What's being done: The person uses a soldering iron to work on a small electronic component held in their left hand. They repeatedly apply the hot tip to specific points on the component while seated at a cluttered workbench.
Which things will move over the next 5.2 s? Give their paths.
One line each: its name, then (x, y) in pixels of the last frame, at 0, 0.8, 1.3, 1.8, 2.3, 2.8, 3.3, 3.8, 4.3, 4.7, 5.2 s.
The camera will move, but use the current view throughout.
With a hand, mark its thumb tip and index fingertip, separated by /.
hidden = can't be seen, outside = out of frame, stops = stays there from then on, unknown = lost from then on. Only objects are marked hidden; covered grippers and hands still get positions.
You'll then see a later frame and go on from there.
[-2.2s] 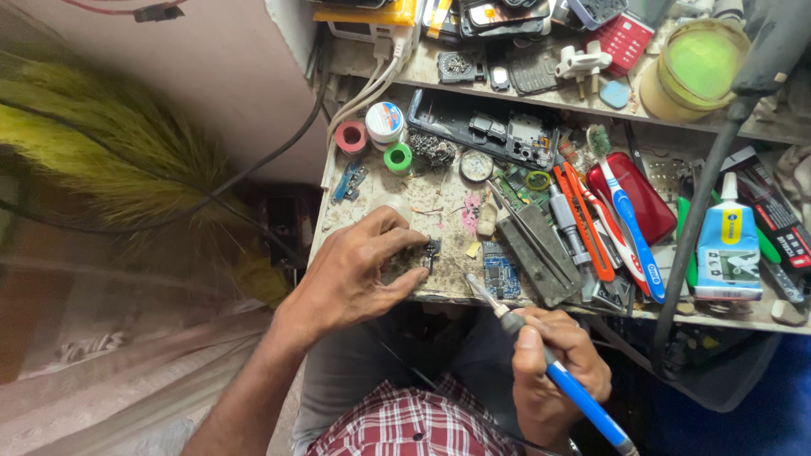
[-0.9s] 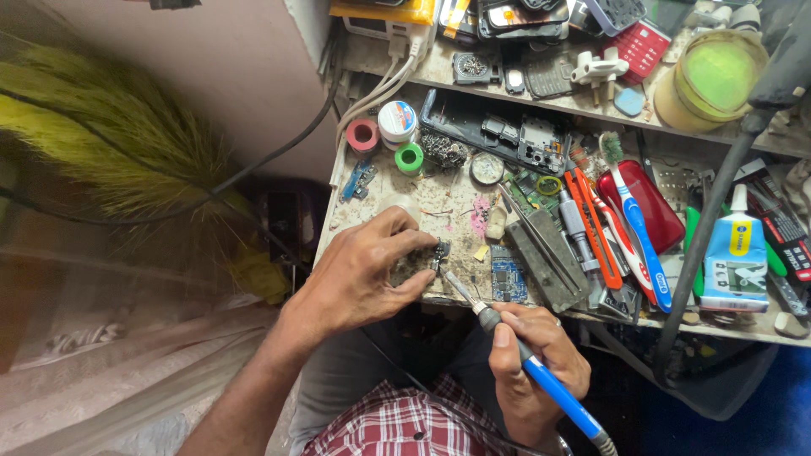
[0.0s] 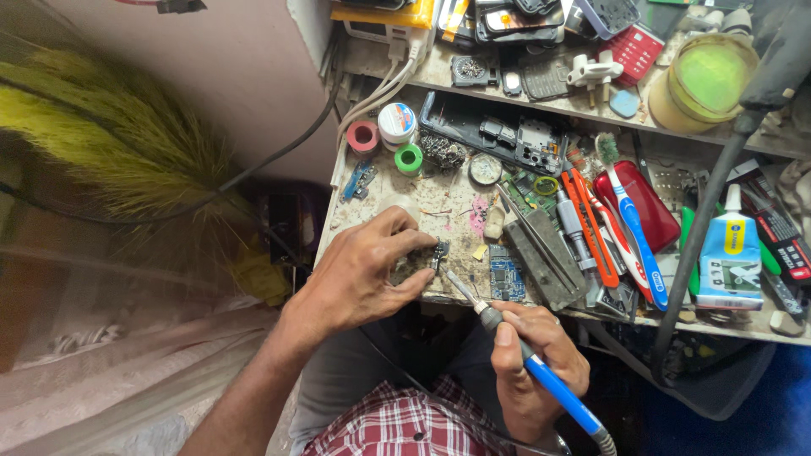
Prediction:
blue soldering iron: (528, 360) (527, 358) (527, 356) (523, 355) (536, 359) (591, 378) (582, 379) (578, 380) (569, 374) (533, 363) (530, 363)
left hand: (429, 274)/(432, 241) (428, 275)/(432, 241) (427, 276)/(432, 242) (428, 275)/(432, 241) (431, 275)/(433, 243) (433, 282)/(435, 244) (420, 284)/(433, 246) (419, 284)/(435, 245) (417, 285)/(438, 243) (428, 282)/(443, 245) (428, 283)/(442, 249)
right hand: (502, 324)/(511, 318) (501, 322)/(508, 318) (499, 322)/(510, 317) (492, 320)/(505, 317) (511, 323)/(516, 319) (567, 341)/(568, 332) (559, 348)/(556, 336) (555, 348)/(555, 333) (541, 342)/(551, 320) (499, 338)/(506, 318) (494, 335)/(500, 317)

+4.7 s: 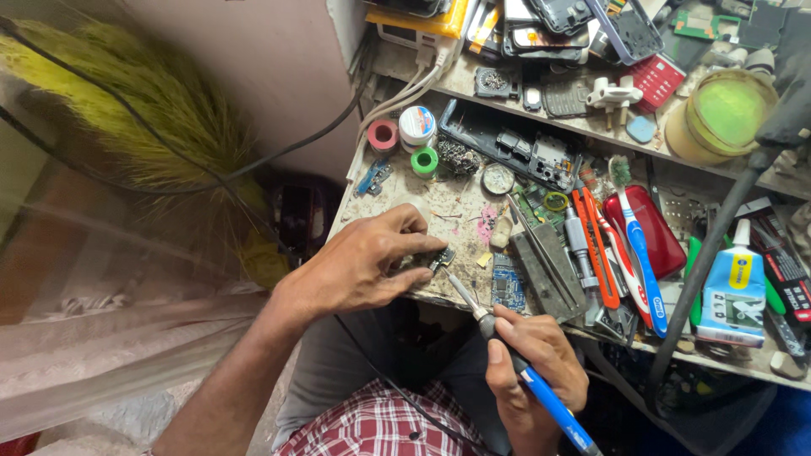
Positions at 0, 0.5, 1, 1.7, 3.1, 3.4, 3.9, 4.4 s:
right hand: (491, 343)/(501, 322) (487, 339)/(495, 321) (489, 344)/(499, 319) (484, 339)/(493, 318) (498, 338)/(509, 317) (496, 334)/(506, 316) (500, 327)/(504, 308) (497, 326)/(502, 307)

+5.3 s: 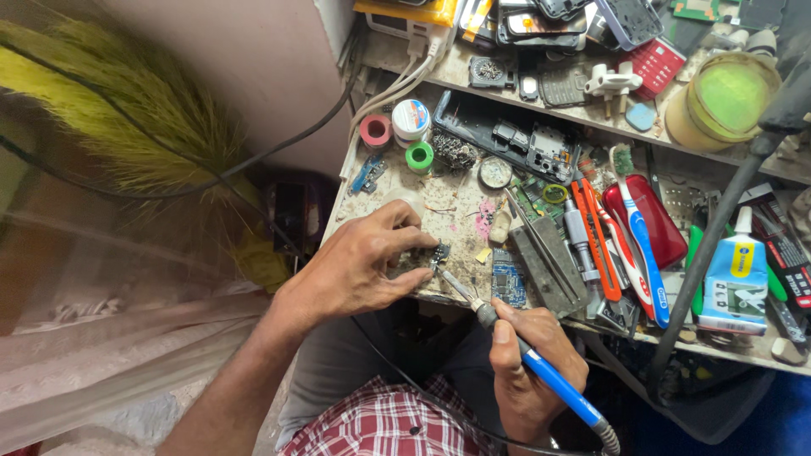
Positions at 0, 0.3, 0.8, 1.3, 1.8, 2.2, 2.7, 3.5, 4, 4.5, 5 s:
right hand: (497, 320)/(503, 303) (496, 321)/(500, 307) (502, 322)/(505, 308) (497, 321)/(502, 308) (501, 323)/(504, 309) (497, 321)/(502, 308) (505, 324)/(508, 310) (502, 325)/(506, 311) stops

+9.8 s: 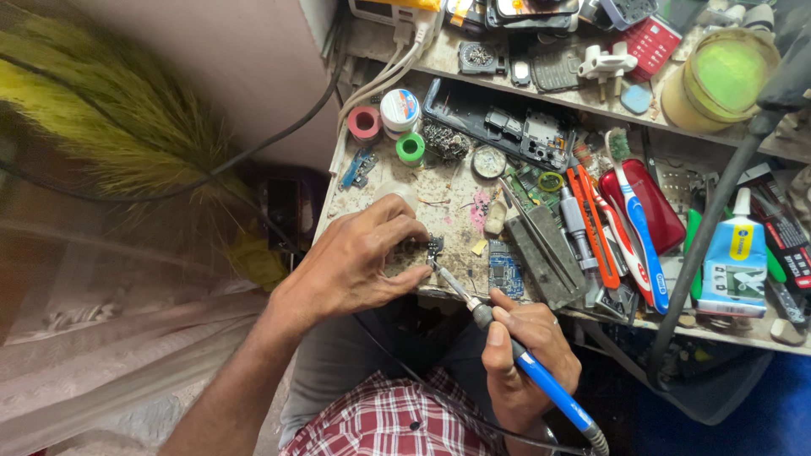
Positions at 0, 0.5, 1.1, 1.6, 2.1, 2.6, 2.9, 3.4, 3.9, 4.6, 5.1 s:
blue soldering iron: (522, 357) (522, 356) (525, 357) (525, 356) (526, 355) (526, 355) (535, 353) (584, 375) (581, 373) (533, 339) (461, 259)
left hand: (426, 276)/(421, 237) (425, 274)/(421, 237) (425, 275)/(421, 237) (426, 274)/(421, 238) (425, 274)/(423, 238) (424, 273)/(422, 237) (425, 274)/(423, 238) (420, 277)/(429, 239) (414, 272)/(432, 236) (408, 265)/(423, 243) (410, 263)/(414, 237)
right hand: (495, 320)/(497, 314) (494, 321)/(498, 313) (496, 321)/(500, 314) (498, 320)/(503, 313) (499, 321)/(504, 314) (501, 319)/(506, 312) (509, 321)/(511, 310) (558, 344)/(562, 329) (555, 343)/(563, 323) (495, 314)/(516, 294) (437, 256)/(440, 238)

